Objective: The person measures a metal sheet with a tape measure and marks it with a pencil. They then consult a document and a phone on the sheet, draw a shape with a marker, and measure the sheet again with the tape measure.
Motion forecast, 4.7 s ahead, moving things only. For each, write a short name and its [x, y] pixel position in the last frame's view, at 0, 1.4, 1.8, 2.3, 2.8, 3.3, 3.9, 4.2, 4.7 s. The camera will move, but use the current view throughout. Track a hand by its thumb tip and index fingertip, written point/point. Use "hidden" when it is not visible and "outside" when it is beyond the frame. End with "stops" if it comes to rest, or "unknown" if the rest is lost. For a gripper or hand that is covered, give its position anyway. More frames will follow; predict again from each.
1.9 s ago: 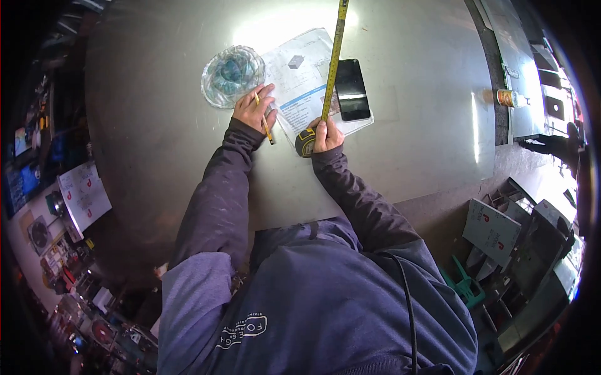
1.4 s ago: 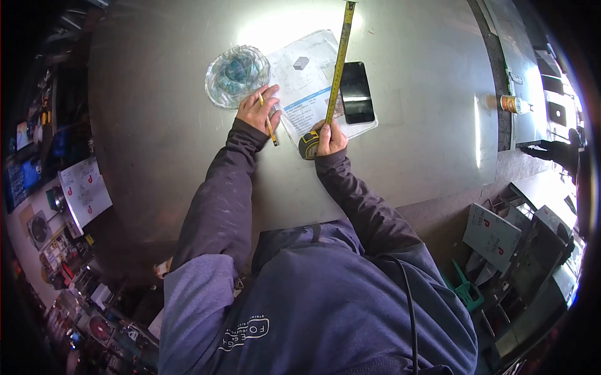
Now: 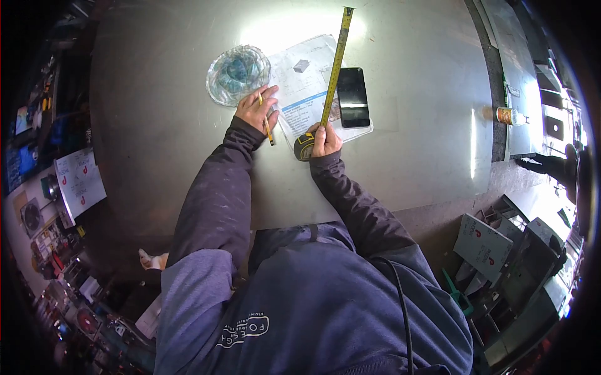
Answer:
yellow pencil: [266, 119] [268, 121] [268, 121] [268, 121] hidden hidden [267, 120] [267, 121] [249, 198]

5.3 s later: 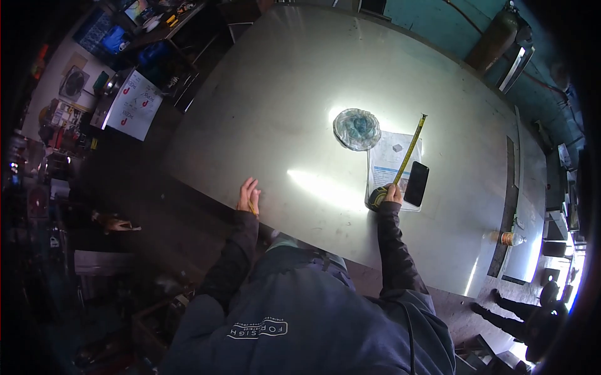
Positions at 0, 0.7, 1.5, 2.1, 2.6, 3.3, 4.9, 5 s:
yellow and black tape measure: [377, 198] [306, 216] [298, 181] [298, 180] [299, 180] [299, 179] [206, 110] [132, 103]
yellow pencil: [237, 195] [170, 187] [159, 171] [161, 166] [162, 166] [162, 171] hidden hidden
left hand: [255, 188]/[253, 182] [173, 190]/[172, 187] [161, 168]/[164, 171] [168, 165]/[163, 167] stops
right hand: [393, 184]/[386, 188] [311, 199]/[308, 205] [308, 170]/[303, 173] [308, 171]/[305, 172] [308, 171]/[305, 172] [309, 170]/[305, 172] [204, 94]/[208, 97] [144, 97]/[145, 81]

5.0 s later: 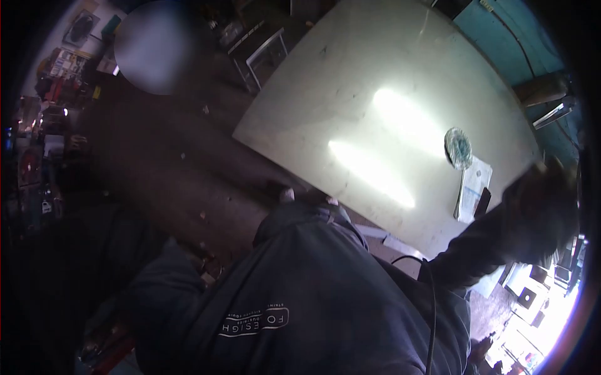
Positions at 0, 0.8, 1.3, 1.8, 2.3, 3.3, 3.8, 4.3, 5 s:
yellow and black tape measure: [554, 202] [553, 300] hidden [539, 287] hidden hidden hidden hidden [406, 300]

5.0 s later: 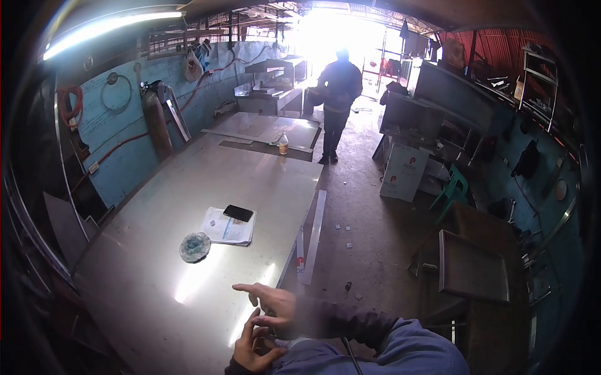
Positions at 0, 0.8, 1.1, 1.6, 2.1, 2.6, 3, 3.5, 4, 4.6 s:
yellow and black tape measure: [265, 329] [241, 350] [246, 365] [241, 347] [246, 343] [240, 344] [240, 345] [241, 347] [242, 347] [233, 351]
yellow pencil: hidden [219, 365] outside outside outside outside outside outside outside outside
left hand: [282, 348]/[256, 313] [227, 358]/[230, 356] outside outside outside outside outside outside outside outside
right hand: [253, 322]/[237, 285] [243, 359]/[223, 351] outside/[223, 374] [251, 354]/[228, 353] [253, 352]/[229, 351] [245, 354]/[224, 350] [244, 354]/[225, 350] [244, 353]/[224, 351] [243, 352]/[225, 351] [235, 357]/[213, 347]

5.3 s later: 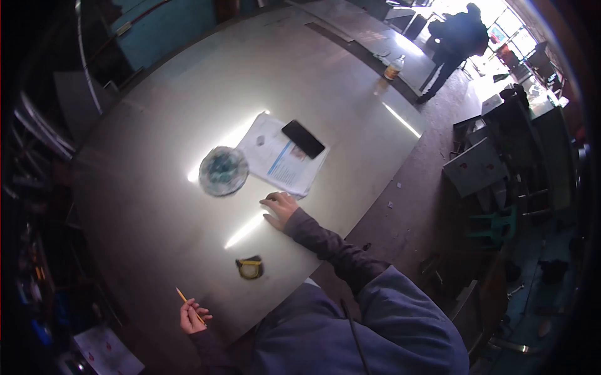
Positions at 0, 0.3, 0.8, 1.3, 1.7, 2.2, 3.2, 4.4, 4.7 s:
yellow pencil: [191, 306] [218, 282] [318, 220] [365, 67] [373, 58] [372, 77] [355, 198] [259, 327] [260, 200]
white and green marker: hidden hidden hidden [379, 56] hidden hidden [332, 228] outside [177, 342]
left hand: [189, 307]/[185, 297] [222, 284]/[216, 271] [327, 256]/[321, 239] [344, 243]/[335, 237] [369, 252]/[360, 250] [379, 265]/[371, 265] [368, 241]/[348, 231] outside [172, 338]/[166, 338]
right hand: [267, 216]/[263, 203] [265, 244]/[256, 232] [333, 229]/[326, 231] [366, 73]/[368, 73] [369, 63]/[374, 62] [373, 60]/[376, 60] [360, 216]/[352, 217] [263, 325]/[256, 317] [262, 205]/[267, 201]

